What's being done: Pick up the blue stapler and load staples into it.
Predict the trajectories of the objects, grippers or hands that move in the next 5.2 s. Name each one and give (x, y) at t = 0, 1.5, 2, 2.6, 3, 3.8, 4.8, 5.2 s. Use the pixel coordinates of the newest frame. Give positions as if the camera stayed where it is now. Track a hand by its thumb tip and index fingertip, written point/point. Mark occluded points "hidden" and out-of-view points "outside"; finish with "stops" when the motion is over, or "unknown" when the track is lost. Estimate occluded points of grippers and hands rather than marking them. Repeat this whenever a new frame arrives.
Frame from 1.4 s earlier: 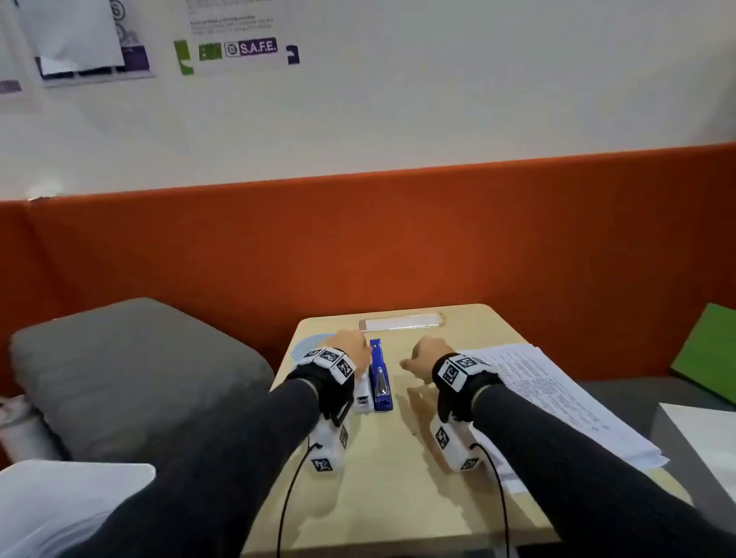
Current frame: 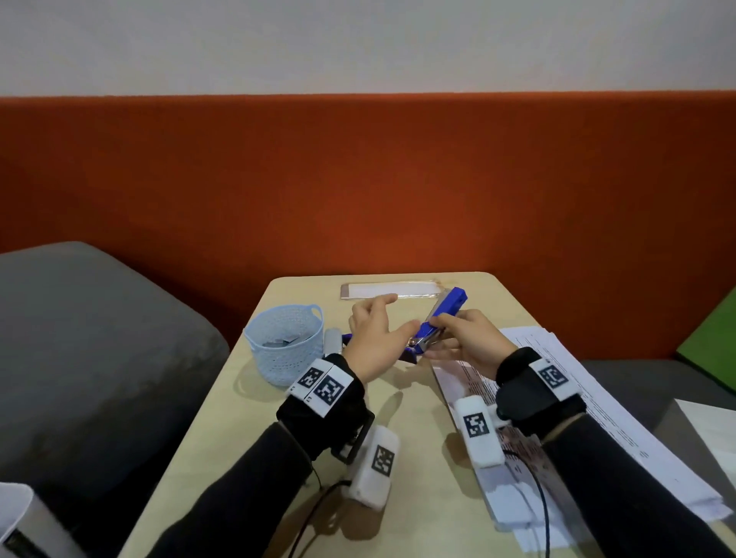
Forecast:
blue stapler: (428, 331) (420, 368) (409, 365) (399, 377) (395, 388) (393, 385) (371, 350) (352, 340)
left hand: (415, 320)/(400, 299) (410, 352)/(416, 367) (417, 357)/(413, 364) (411, 346)/(402, 345) (402, 345)/(392, 342) (398, 339)/(385, 333) (334, 296)/(331, 279) (296, 279)/(292, 266)
right hand: (430, 321)/(425, 329) (426, 335)/(424, 364) (424, 328)/(423, 355) (417, 333)/(411, 363) (411, 339)/(413, 372) (400, 349)/(397, 362) (427, 333)/(418, 337) (401, 367)/(387, 364)

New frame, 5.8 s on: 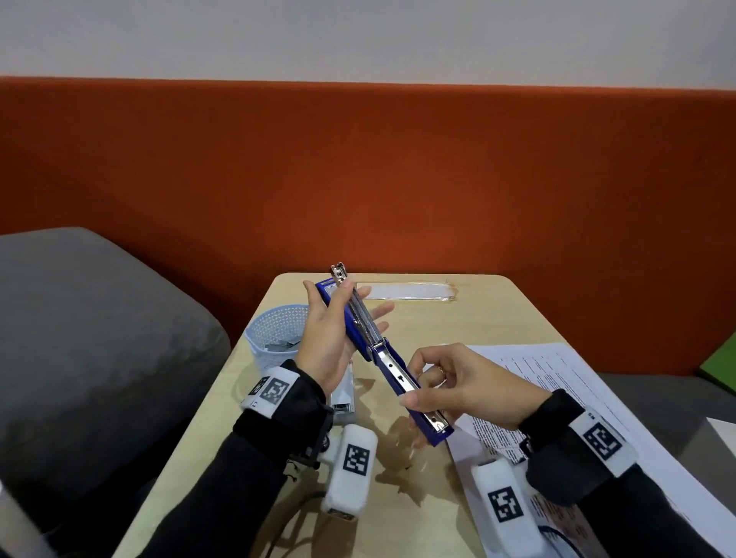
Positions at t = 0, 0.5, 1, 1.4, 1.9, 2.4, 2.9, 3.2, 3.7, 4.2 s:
blue stapler: (377, 351) (357, 340) (290, 311) (299, 318) (319, 320) (350, 345) (357, 353) (359, 354) (358, 353) (362, 358)
light blue plastic basket: (279, 338) (279, 338) (279, 338) (291, 344) (381, 293) (409, 391) stops
small strip of staples: hidden hidden hidden hidden hidden hidden hidden hidden (430, 380) (394, 283)
left hand: (348, 279)/(321, 268) (324, 263)/(343, 284) (240, 239)/(271, 260) (254, 243)/(283, 269) (281, 242)/(312, 266) (327, 263)/(354, 293) (338, 269)/(362, 298) (339, 269)/(363, 298) (339, 269)/(363, 294) (350, 278)/(369, 296)
right hand: (398, 397)/(409, 388) (397, 372)/(403, 393) (317, 307)/(328, 303) (329, 305)/(333, 323) (426, 266)/(432, 289) (421, 346)/(445, 368) (423, 383)/(420, 379) (430, 378)/(417, 373) (429, 381)/(427, 368) (395, 297)/(402, 288)

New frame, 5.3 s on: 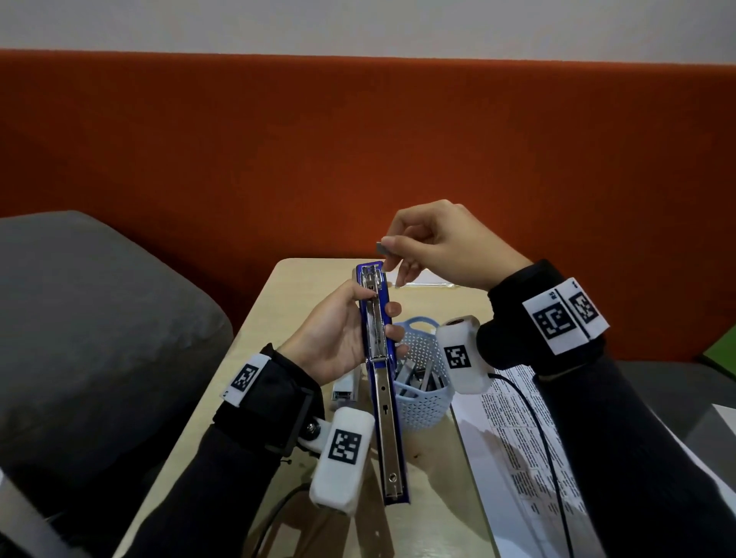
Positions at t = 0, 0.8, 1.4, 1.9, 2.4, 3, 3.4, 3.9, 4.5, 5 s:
blue stapler: (381, 366) (387, 370) (386, 372) (387, 373) (388, 373) (387, 372) (386, 371) (385, 369) (358, 301) (335, 276)
small strip of staples: (382, 249) (384, 266) (382, 275) (382, 276) (380, 280) (382, 276) (382, 280) (379, 283) hidden hidden
left hand: (378, 291)/(391, 292) (390, 305)/(402, 296) (390, 307)/(401, 299) (389, 307)/(403, 302) (391, 306)/(404, 298) (390, 306)/(403, 297) (390, 305)/(404, 297) (387, 305)/(400, 297) (318, 247)/(327, 251) (295, 244)/(286, 232)
right hand: (384, 239)/(389, 255) (386, 255)/(378, 261) (377, 268)/(370, 258) (376, 271)/(375, 268) (372, 275)/(373, 270) (375, 265)/(374, 266) (376, 272)/(373, 271) (387, 247)/(386, 253) (387, 261)/(391, 270) (386, 277)/(402, 275)

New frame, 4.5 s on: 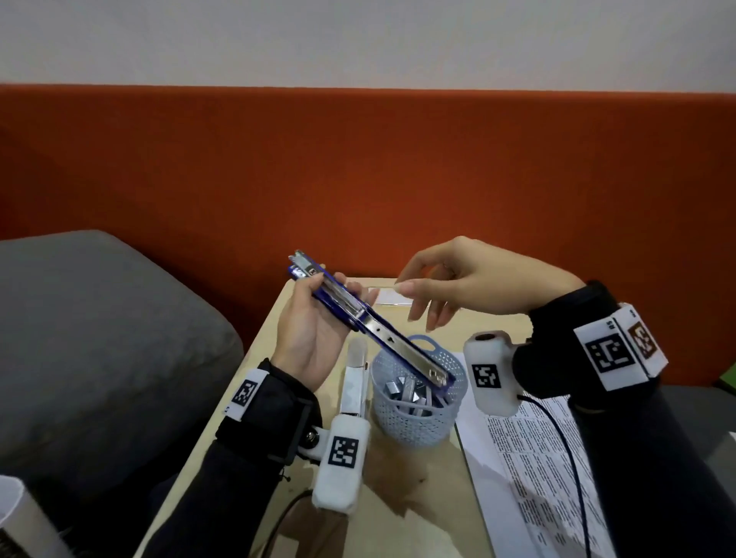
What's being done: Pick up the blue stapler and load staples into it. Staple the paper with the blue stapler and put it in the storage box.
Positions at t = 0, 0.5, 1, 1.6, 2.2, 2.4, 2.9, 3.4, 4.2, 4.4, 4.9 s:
blue stapler: (366, 322) (344, 298) (366, 284) (387, 301) (414, 274) (473, 288) (664, 523) (655, 544) outside outside outside
printed paper sheets: (538, 458) (538, 458) (538, 458) (538, 458) (538, 458) (538, 458) (538, 458) (568, 456) stops
left hand: (328, 270)/(337, 274) (306, 267)/(298, 255) (393, 300)/(355, 244) (405, 337)/(399, 275) (428, 295)/(435, 287) (456, 307)/(458, 353) (511, 503)/(479, 517) (526, 512)/(511, 531) (506, 479)/(498, 503) (516, 487)/(501, 502) (509, 500)/(504, 513)
right hand: (394, 286)/(397, 293) (393, 300)/(408, 298) (384, 275)/(388, 279) (385, 282)/(377, 247) (392, 240)/(387, 250) (445, 239)/(451, 267) (619, 430)/(599, 483) (617, 456)/(597, 513) (689, 517)/(615, 490) (697, 523)/(615, 490) (664, 497)/(614, 491)

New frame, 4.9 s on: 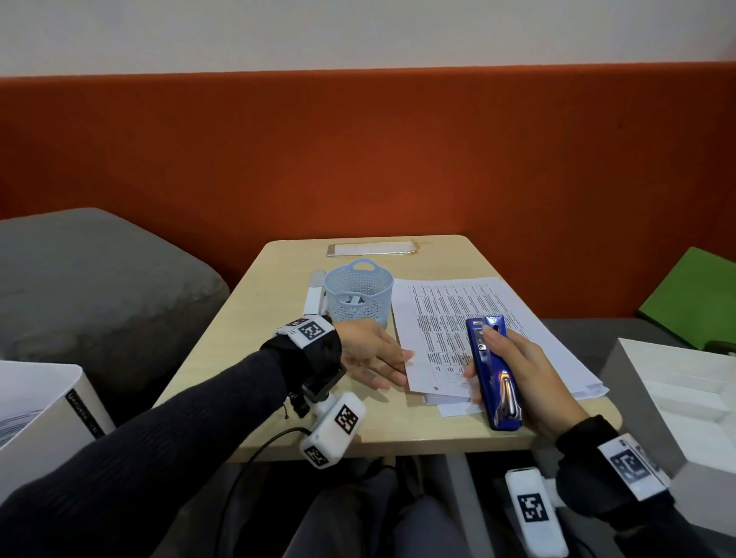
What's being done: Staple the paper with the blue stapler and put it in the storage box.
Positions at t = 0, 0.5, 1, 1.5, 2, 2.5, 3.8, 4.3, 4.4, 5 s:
blue stapler: (495, 373) (495, 373) (494, 373) (496, 374) (504, 366) (495, 373) (494, 377) (501, 350) (502, 367) (478, 371)
printed paper sheets: (458, 330) (459, 331) (457, 329) (458, 329) (463, 321) (468, 312) (462, 320) (453, 325) (453, 317) (450, 299)
left hand: (413, 358)/(410, 367) (408, 362)/(409, 362) (413, 359)/(411, 366) (419, 364)/(415, 367) (432, 358)/(430, 360) (447, 328)/(452, 350) (424, 354)/(432, 358) (413, 361)/(413, 361) (410, 351)/(409, 352) (418, 308)/(414, 315)
right hand: (485, 328)/(475, 342) (484, 332)/(474, 344) (485, 333)/(473, 343) (492, 332)/(476, 339) (503, 332)/(481, 330) (490, 332)/(461, 334) (483, 335)/(461, 345) (473, 301)/(488, 340) (462, 344)/(492, 365) (455, 387)/(477, 373)

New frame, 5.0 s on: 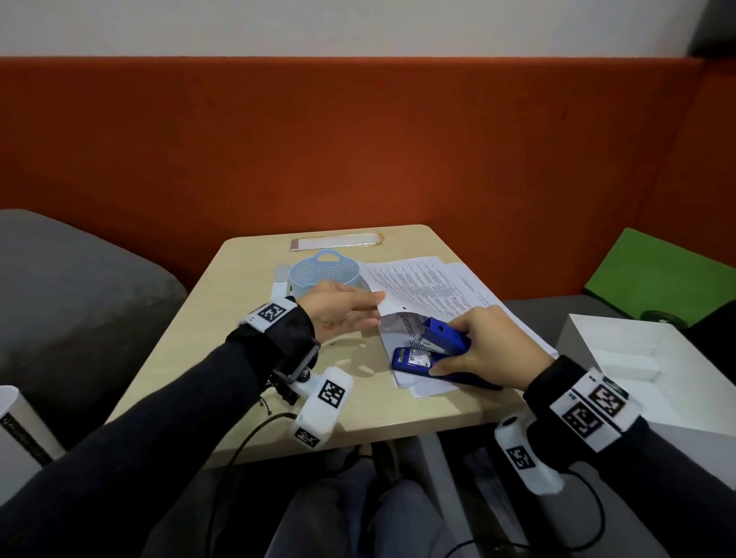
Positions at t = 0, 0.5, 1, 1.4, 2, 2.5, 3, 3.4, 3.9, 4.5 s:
blue stapler: (446, 354) (444, 351) (444, 351) (444, 351) (444, 351) (444, 351) (444, 351) (444, 351) (446, 353) (490, 371)
printed paper sheets: (416, 286) (404, 276) (401, 275) (402, 275) (402, 275) (401, 275) (400, 282) (402, 291) (413, 302) (412, 303)
left hand: (386, 297)/(383, 305) (397, 293)/(395, 299) (394, 277)/(397, 299) (398, 294)/(389, 294) (394, 298)/(393, 292) (392, 301)/(395, 296) (390, 308)/(383, 301) (386, 279)/(395, 313) (374, 327)/(385, 329) (380, 331)/(388, 326)
right hand: (426, 372)/(446, 357) (391, 310)/(395, 302) (393, 295)/(400, 308) (401, 304)/(396, 297) (400, 307)/(397, 295) (393, 299)/(391, 301) (412, 289)/(434, 303) (399, 293)/(419, 303) (449, 384)/(471, 357) (472, 391)/(484, 372)

